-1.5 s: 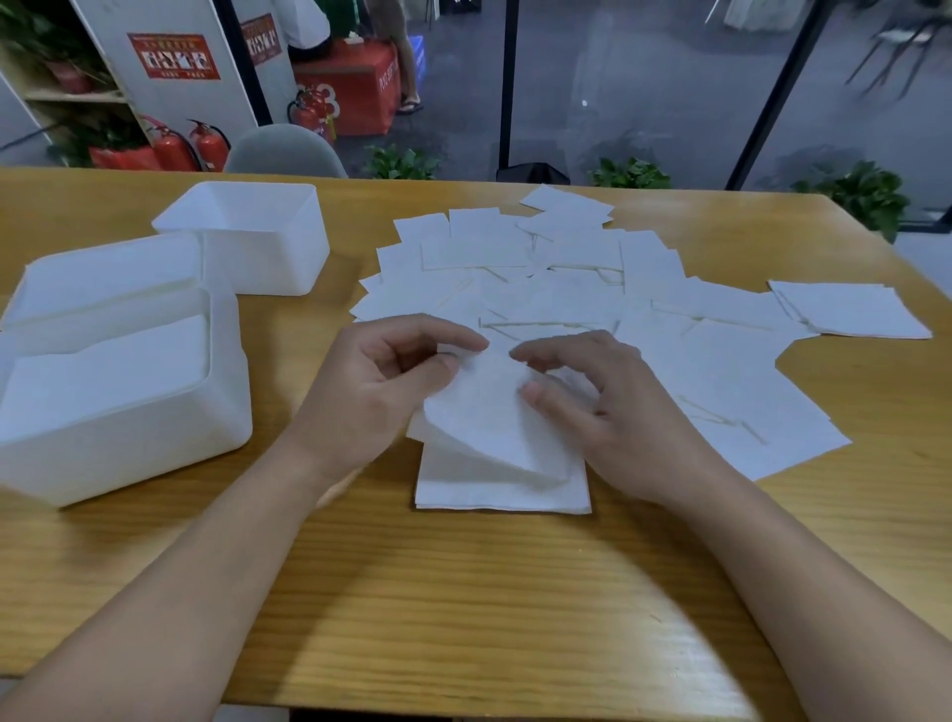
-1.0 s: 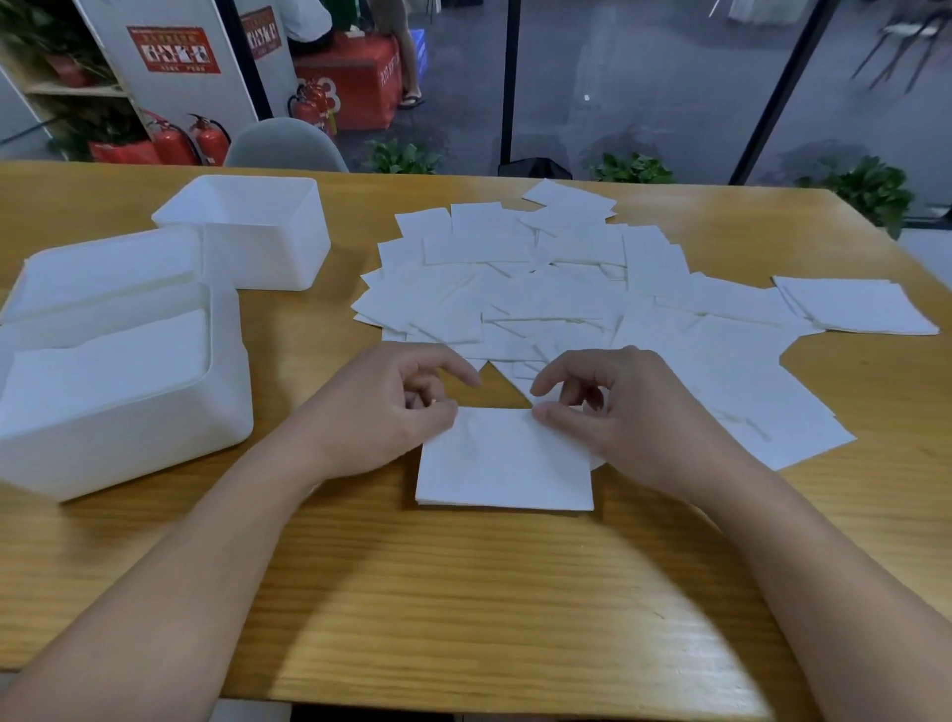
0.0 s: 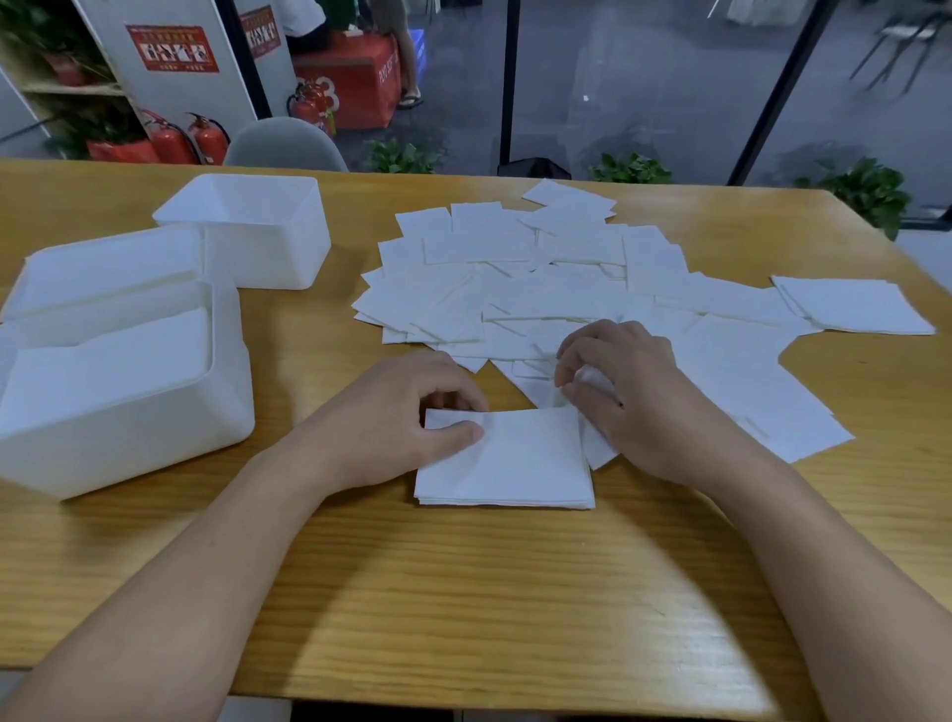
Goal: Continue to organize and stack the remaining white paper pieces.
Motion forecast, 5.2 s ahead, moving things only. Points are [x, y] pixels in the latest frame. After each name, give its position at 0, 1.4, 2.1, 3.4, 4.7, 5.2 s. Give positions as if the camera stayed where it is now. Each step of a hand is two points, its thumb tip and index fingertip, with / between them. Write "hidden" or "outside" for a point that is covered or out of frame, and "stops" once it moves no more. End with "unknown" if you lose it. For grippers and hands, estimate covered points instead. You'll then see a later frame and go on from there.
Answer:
white paper piece: [583, 405] [510, 444] [503, 454] [503, 454] hidden hidden
white paper piece: hidden hidden [491, 344] [472, 373] [503, 444] [503, 444]
left hand: [480, 427]/[484, 420] [451, 394]/[459, 383] [468, 336]/[467, 342] [452, 343]/[453, 317] [473, 400]/[469, 381] [466, 378]/[470, 378]
right hand: [574, 381]/[563, 390] [551, 393]/[554, 381] [513, 349]/[515, 340] [495, 384]/[491, 377] [539, 376]/[548, 376] [529, 366]/[530, 372]

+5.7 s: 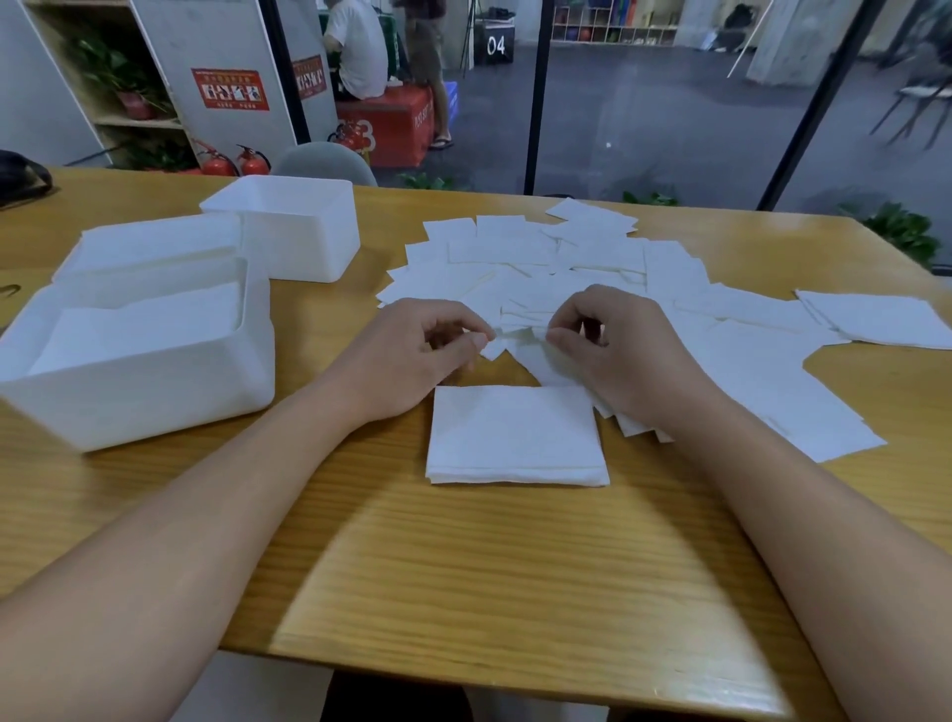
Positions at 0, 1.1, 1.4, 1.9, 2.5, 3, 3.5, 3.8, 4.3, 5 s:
white paper piece: [533, 351] [512, 385] [523, 429] [520, 427] [520, 427] [520, 427] [520, 427] hidden hidden hidden
white paper piece: hidden hidden hidden [533, 355] [512, 350] [499, 350] [516, 328] [516, 368] [520, 429] [518, 430]
left hand: [480, 338]/[493, 342] [490, 336]/[499, 313] [485, 378]/[502, 356] [479, 395]/[497, 351] [464, 299]/[488, 308] [475, 339]/[476, 308] [471, 309]/[472, 241] [472, 329]/[489, 293] [480, 382]/[490, 345] [472, 354]/[485, 347]
right hand: [557, 333]/[556, 342] [540, 350]/[537, 338] [546, 380]/[550, 365] [532, 377]/[542, 374] [532, 361]/[527, 365] [534, 366]/[524, 367] [566, 313]/[552, 316] [565, 329]/[554, 316] [545, 364]/[563, 362] [503, 363]/[514, 367]

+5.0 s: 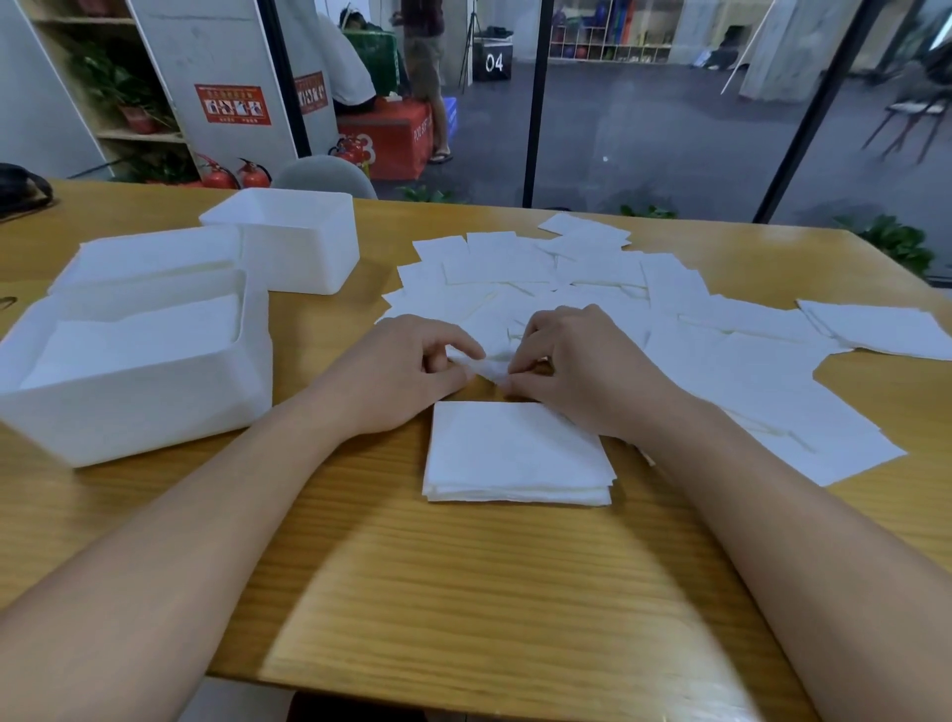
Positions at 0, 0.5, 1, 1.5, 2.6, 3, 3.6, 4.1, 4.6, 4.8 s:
white paper piece: [488, 365] [502, 361] [524, 325] [506, 340] [525, 447] [520, 444] [520, 444] [520, 444] hidden hidden
white paper piece: hidden hidden hidden hidden [482, 342] [480, 342] [496, 340] [517, 347] [521, 414] [517, 444]
left hand: [471, 368]/[484, 360] [473, 372]/[487, 359] [435, 315]/[478, 297] [479, 315]/[496, 300] [468, 357]/[463, 345] [472, 351]/[458, 324] [463, 335]/[471, 345] [486, 326]/[491, 328] [477, 363]/[499, 337] [477, 390]/[495, 364]
right hand: [503, 376]/[514, 381] [537, 356]/[527, 364] [570, 311]/[564, 322] [566, 330]/[561, 310] [556, 409]/[552, 363] [538, 412]/[541, 394] [547, 361]/[541, 309] [559, 330]/[550, 333] [560, 368]/[566, 375] [556, 401]/[570, 402]

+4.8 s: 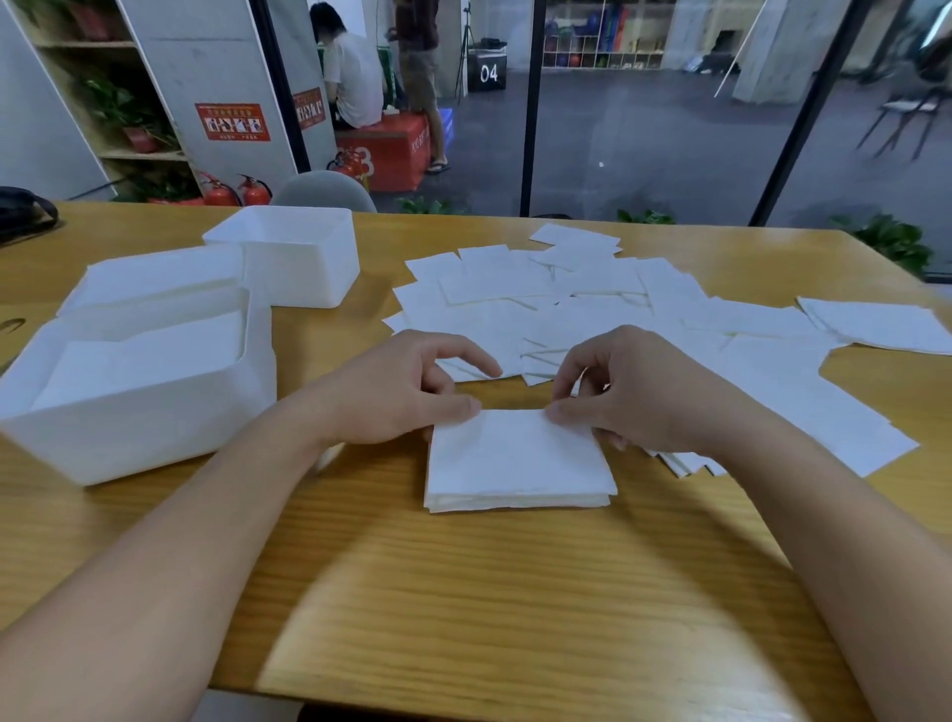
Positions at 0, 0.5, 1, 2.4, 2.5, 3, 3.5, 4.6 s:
white paper piece: hidden [484, 358] [517, 347] [519, 444] stops
white paper piece: hidden hidden hidden hidden [478, 354] [478, 354] [476, 355] [512, 354]
left hand: [478, 399]/[495, 373] [500, 381]/[492, 351] [503, 349]/[504, 355] [461, 397]/[499, 362] [466, 403]/[488, 375] [463, 356]/[454, 341] [449, 353]/[442, 351] [472, 320]/[480, 334]
right hand: [556, 409]/[570, 409] [538, 396]/[557, 397] [549, 330]/[555, 338] [550, 419]/[552, 395] [547, 425]/[555, 401] [531, 417]/[544, 409] [530, 415]/[539, 406] [554, 343]/[554, 352]

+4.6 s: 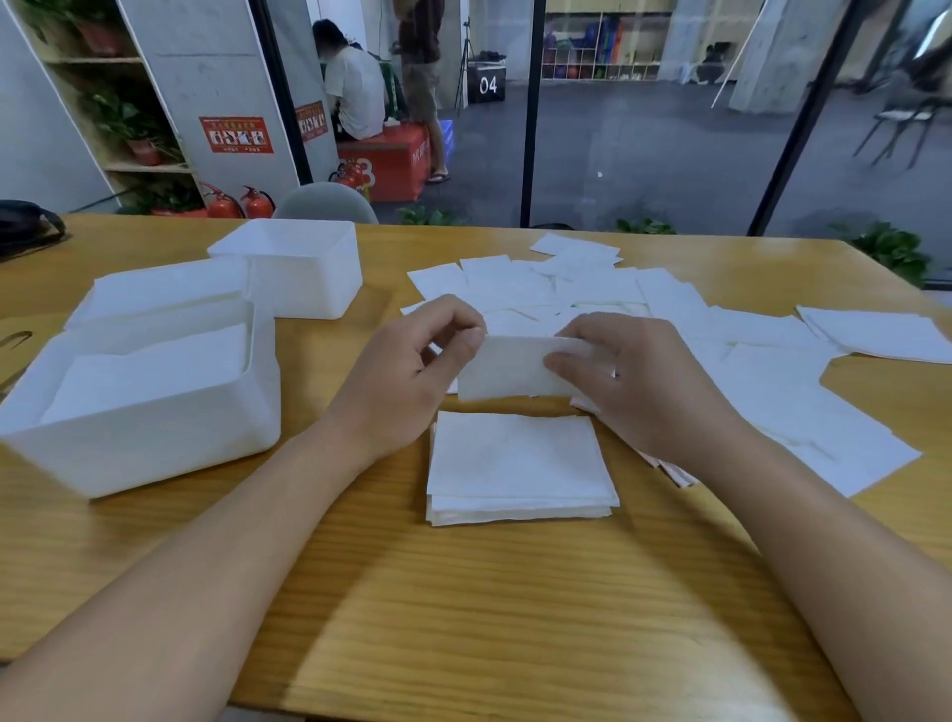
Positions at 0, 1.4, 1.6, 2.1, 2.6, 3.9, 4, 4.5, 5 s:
white paper piece: [515, 366] [519, 458] [519, 458] [519, 458] [519, 458] hidden hidden hidden hidden
white paper piece: hidden [487, 363] [489, 360] [510, 363] [509, 361] [521, 458] [521, 458] [521, 458] hidden
white paper piece: hidden hidden hidden hidden hidden [484, 372] [494, 364] [532, 366] [522, 408]
left hand: [474, 333]/[483, 347] [482, 379]/[483, 385] [482, 377]/[483, 383] [506, 372]/[512, 353] [480, 341]/[484, 356] [471, 384]/[475, 385] [476, 374]/[481, 374] [481, 350]/[489, 344] [473, 372]/[481, 342]
right hand: [556, 355]/[555, 364] [540, 413]/[557, 414] [542, 402]/[552, 393] [554, 362]/[550, 363] [557, 331]/[546, 301] [541, 401]/[542, 386] [547, 392]/[535, 355] [557, 349]/[556, 361] [573, 387]/[566, 361]

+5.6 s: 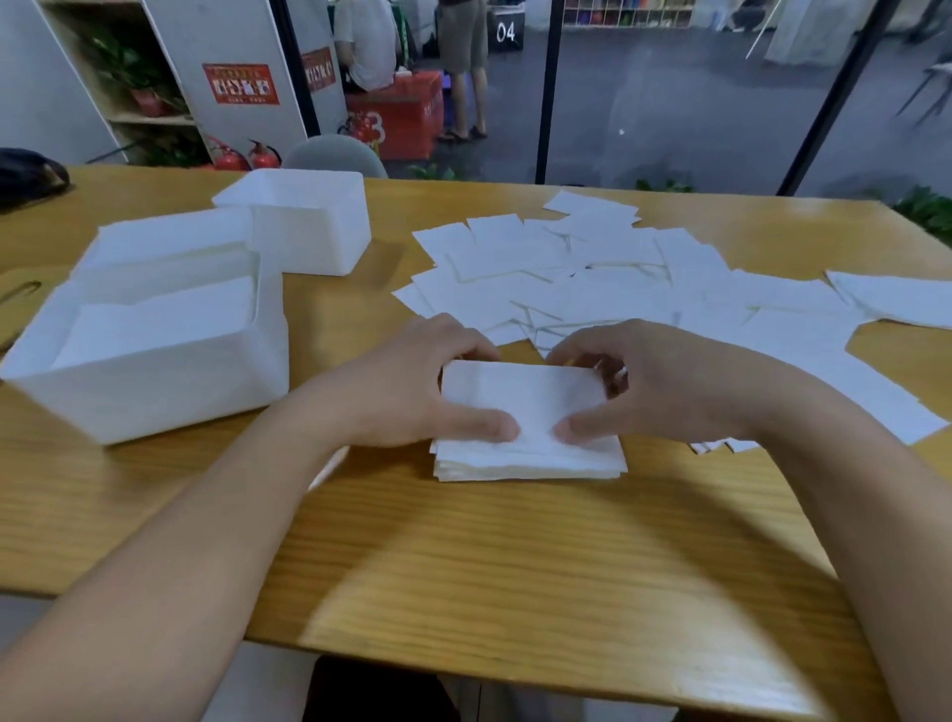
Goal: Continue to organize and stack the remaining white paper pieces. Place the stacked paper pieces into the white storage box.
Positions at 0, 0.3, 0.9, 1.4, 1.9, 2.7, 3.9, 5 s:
stack of white paper pieces: [528, 421] [527, 435] [518, 404] [514, 433] [509, 458] [488, 455] [385, 457] [91, 296]
left hand: [517, 429]/[506, 363] [517, 435]/[497, 312] [487, 411]/[447, 310] [493, 452]/[452, 356] [492, 457]/[455, 376] [473, 437]/[421, 314] [331, 419]/[303, 405] [83, 288]/[81, 298]
right hand: [557, 430]/[551, 378] [555, 452]/[572, 425] [541, 402]/[561, 344] [573, 349]/[591, 338] [578, 364]/[582, 355] [587, 347]/[574, 350] [509, 466]/[528, 452] [175, 288]/[178, 279]

